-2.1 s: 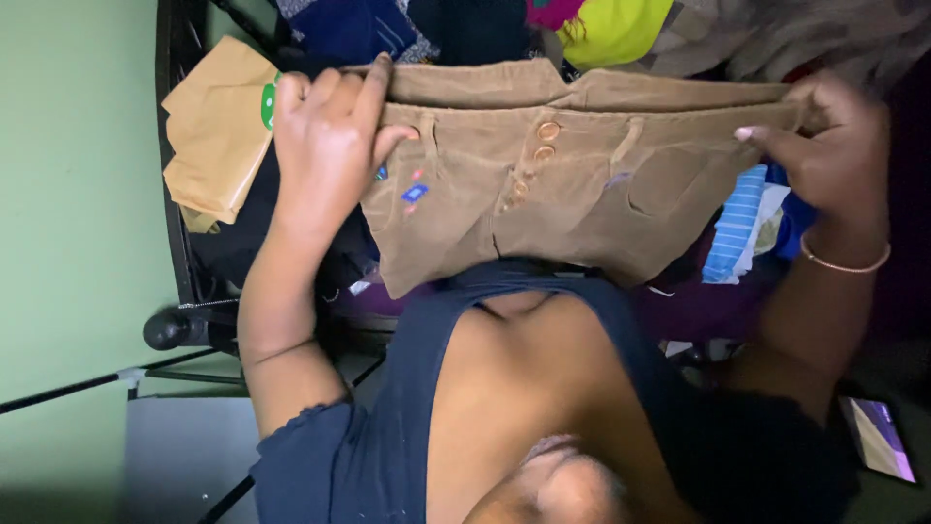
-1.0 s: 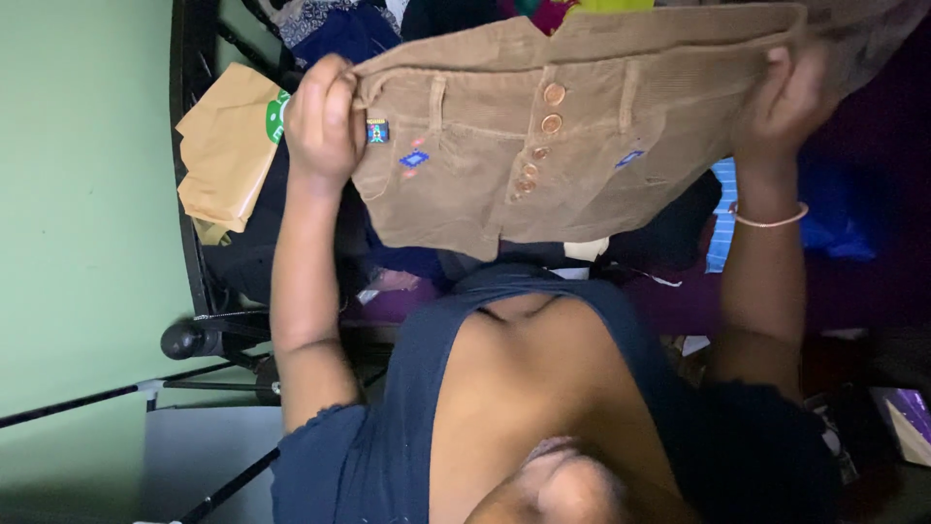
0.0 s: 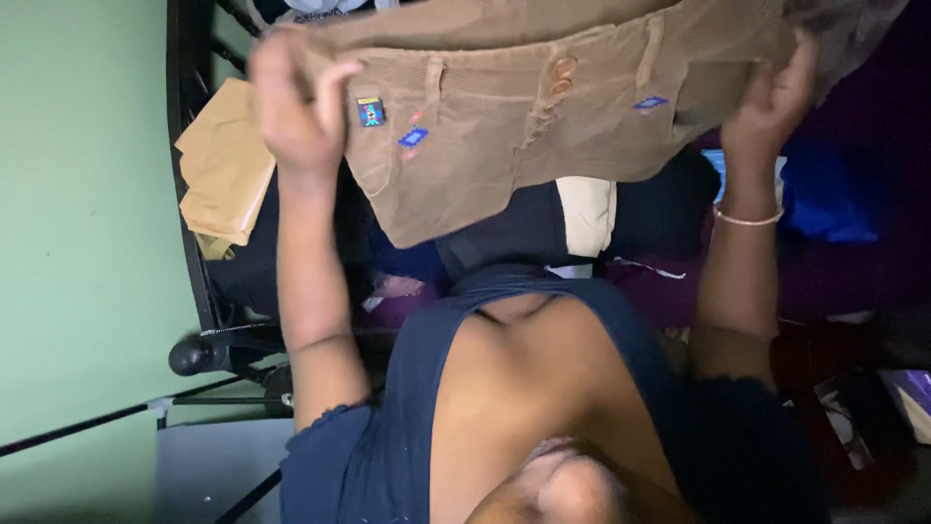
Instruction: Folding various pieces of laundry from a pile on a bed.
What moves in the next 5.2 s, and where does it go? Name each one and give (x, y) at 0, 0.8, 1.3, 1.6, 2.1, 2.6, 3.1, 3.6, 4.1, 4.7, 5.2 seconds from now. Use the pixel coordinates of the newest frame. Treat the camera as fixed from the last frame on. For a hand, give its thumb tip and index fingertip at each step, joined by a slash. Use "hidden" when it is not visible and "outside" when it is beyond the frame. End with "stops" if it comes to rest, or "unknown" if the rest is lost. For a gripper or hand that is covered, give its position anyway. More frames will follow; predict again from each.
brown corduroy shorts: (538, 105) (550, 101) (569, 120) (550, 113) (543, 128) (512, 153) (514, 164) (499, 173) (549, 228) (516, 105) (522, 152)
left hand: (342, 60)/(297, 37) (345, 72)/(316, 63) (384, 118)/(339, 83) (322, 110)/(314, 80) (323, 116)/(325, 81) (330, 178)/(317, 114) (356, 198)/(322, 153) (314, 199)/(296, 192) (281, 271)/(252, 251) (469, 72)/(443, 53) (485, 67)/(510, 25)
right hand: (763, 70)/(791, 24) (761, 57)/(787, 31) (753, 41)/(765, 36) (763, 55)/(787, 25) (758, 66)/(767, 50) (663, 150)/(677, 122) (703, 131)/(711, 94) (697, 146)/(705, 147) (833, 147)/(864, 107) (560, 67)/(585, 21) (516, 61)/outside

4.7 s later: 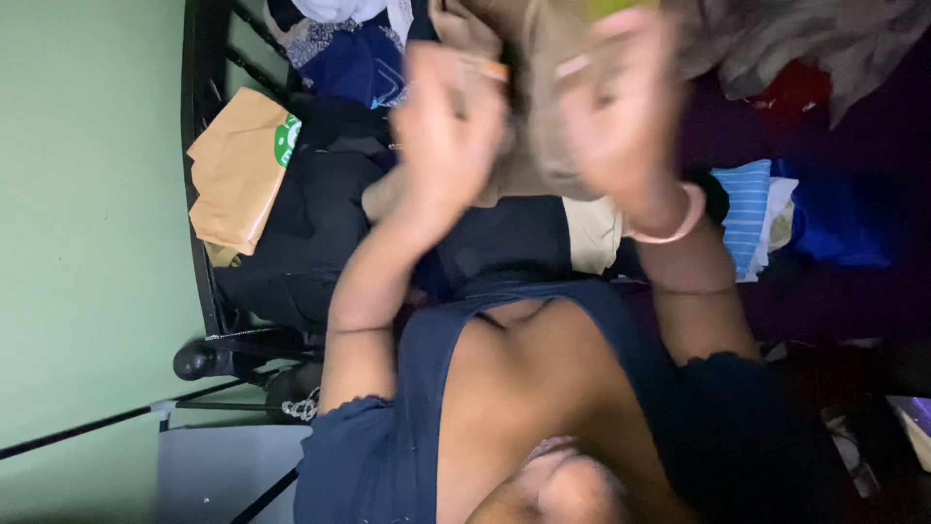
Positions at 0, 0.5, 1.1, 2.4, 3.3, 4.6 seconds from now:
brown corduroy shorts: (531, 109) (536, 154) (524, 105) (535, 177) (507, 217) (500, 218)
left hand: (487, 77)/(463, 59) (503, 70)/(527, 33) (455, 84)/(434, 22) (426, 174)/(465, 183) (445, 225)/(456, 218) (423, 229)/(403, 210)
right hand: (573, 74)/(598, 31) (531, 68)/outside (641, 18)/outside (625, 143)/(597, 124) (574, 188)/(562, 173) (587, 212)/(580, 183)

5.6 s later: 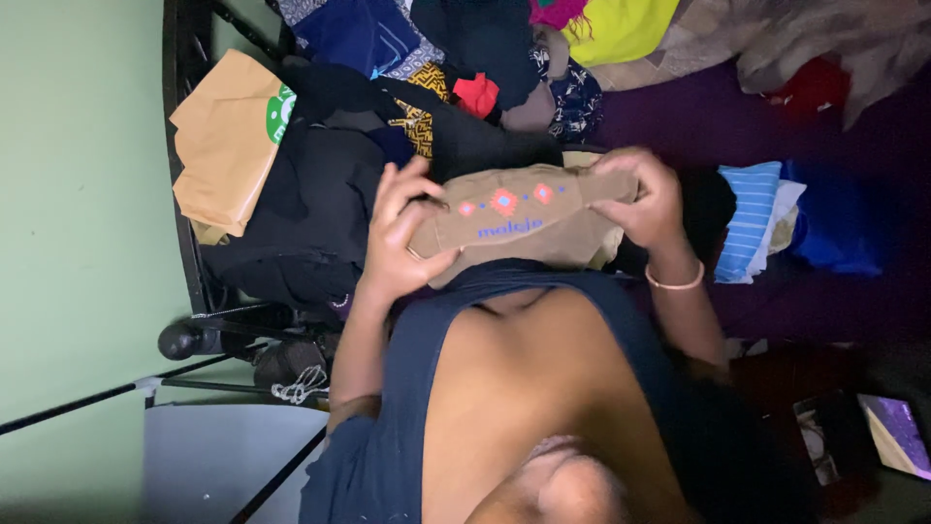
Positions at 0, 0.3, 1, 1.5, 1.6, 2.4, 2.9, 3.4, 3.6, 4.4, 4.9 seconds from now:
brown corduroy shorts: (516, 215) (488, 208) (495, 179) (486, 193) (477, 193) (489, 160) (605, 196) (744, 251) (713, 238) (597, 212) (594, 212)
left hand: (453, 245)/(439, 210) (427, 216)/(408, 190) (393, 168)/(435, 162) (426, 175)/(437, 170) (426, 176)/(435, 169) (445, 176)/(459, 154) (403, 212)/(407, 205) (474, 265)/(456, 212) (471, 266)/(455, 214) (473, 272)/(465, 218) (476, 272)/(468, 219)
right hand: (587, 204)/(602, 169) (547, 217)/(555, 161) (557, 144)/(552, 129) (541, 158)/(567, 129) (523, 184)/(546, 135) (496, 203)/(502, 191) (606, 221)/(614, 216) (738, 270)/(763, 261) (727, 262)/(745, 244) (635, 218)/(632, 197) (630, 220)/(649, 202)

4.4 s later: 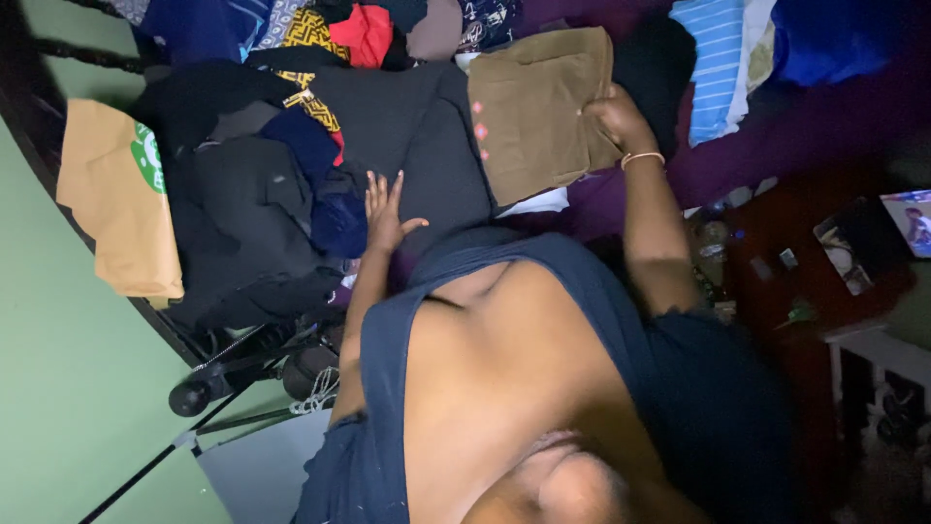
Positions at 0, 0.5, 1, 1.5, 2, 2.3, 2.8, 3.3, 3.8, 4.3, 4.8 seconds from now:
brown corduroy shorts: (541, 114) (540, 111) (561, 116) stops
blue swim top with light blue trim: (204, 26) (204, 26) (204, 26) (204, 26) (204, 26) (204, 26) (204, 26) (204, 26) (204, 26) outside (286, 8)
dark navy garment: (386, 10) (386, 10) (386, 10) (386, 10) (386, 10) (386, 10) (386, 10) (386, 10) outside outside outside
left hand: (428, 226)/(398, 173) (430, 226)/(401, 173) (434, 228)/(406, 176) (431, 224)/(407, 176) (416, 170)/(379, 152) (446, 156)/(405, 114) (427, 154)/(412, 121) (427, 150)/(426, 132) (426, 141)/(415, 124) (433, 142)/(423, 125) (428, 158)/(422, 133)
right hand: (582, 111)/(575, 84) (580, 111)/(599, 80) (489, 141)/(522, 91) (498, 129)/(531, 79) (486, 118)/(521, 71) (476, 110)/(505, 61) (464, 101)/(486, 56) outside outside (279, 3)/outside (383, 26)/(376, 17)

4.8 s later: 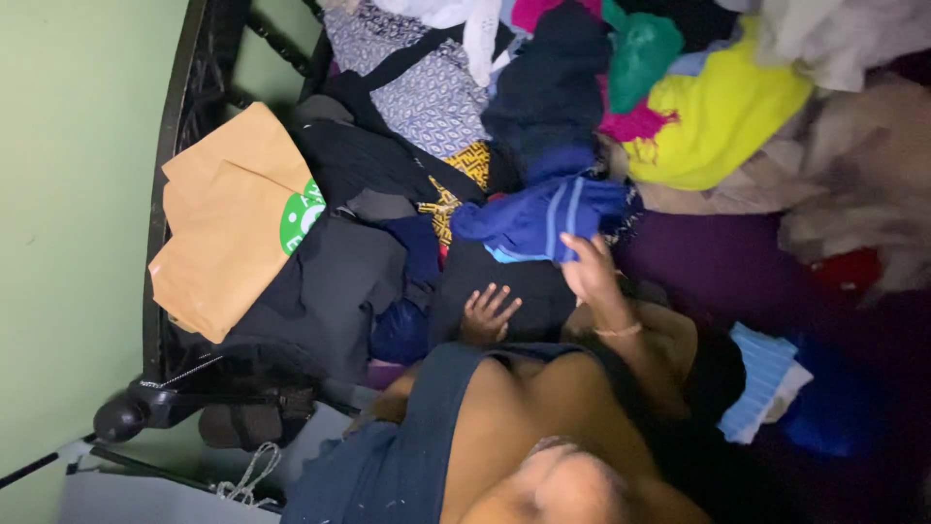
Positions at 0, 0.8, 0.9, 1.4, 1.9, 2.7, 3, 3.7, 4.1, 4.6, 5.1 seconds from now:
blue swim top with light blue trim: (541, 215) (533, 351) (534, 352) (532, 346) (526, 365) (577, 405) (581, 406) (581, 411) (560, 376) (394, 263) (582, 358)
left hand: (508, 319)/(519, 302) (458, 299)/(475, 282) (444, 301)/(466, 283) (455, 321)/(459, 309) (423, 322)/(418, 312) (523, 389)/(527, 353) (496, 378)/(500, 367) (424, 429)/(433, 421) (412, 374)/(411, 368) (325, 216)/(319, 239) (277, 164)/(275, 180)
right hand: (564, 235)/(560, 225) (624, 430)/(612, 377) (639, 421)/(632, 365) (524, 397)/(533, 358) (665, 392)/(652, 381) (689, 418)/(701, 397) (675, 443)/(695, 426) (676, 517)/(676, 490) (696, 424)/(699, 425) (724, 375)/(723, 377) (762, 395)/(753, 391)

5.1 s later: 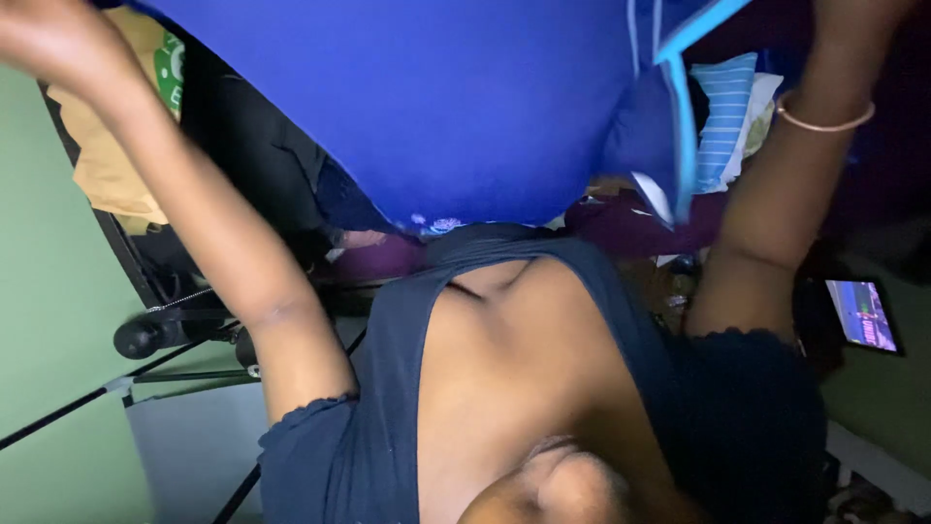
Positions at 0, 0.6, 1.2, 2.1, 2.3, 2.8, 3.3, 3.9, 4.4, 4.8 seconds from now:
blue swim top with light blue trim: (451, 102) (466, 139) (467, 174) (443, 140) (437, 133) (434, 129) (411, 128) (423, 117) stops
left hand: outside/(29, 19) (266, 287)/(276, 258) (348, 300)/(345, 296) (316, 118)/(291, 96) (341, 150)/(327, 133) (355, 152)/(346, 132) (366, 160)/(356, 139) (355, 64)/(354, 53) (392, 53)/(403, 32) (390, 57)/(397, 34)
right hand: (703, 92)/(697, 96) (764, 197)/(742, 182) (606, 257)/(594, 223) (578, 117)/(604, 93) (569, 130)/(582, 84) (562, 145)/(576, 100) (567, 148)/(557, 124) (562, 187)/(575, 169) stops

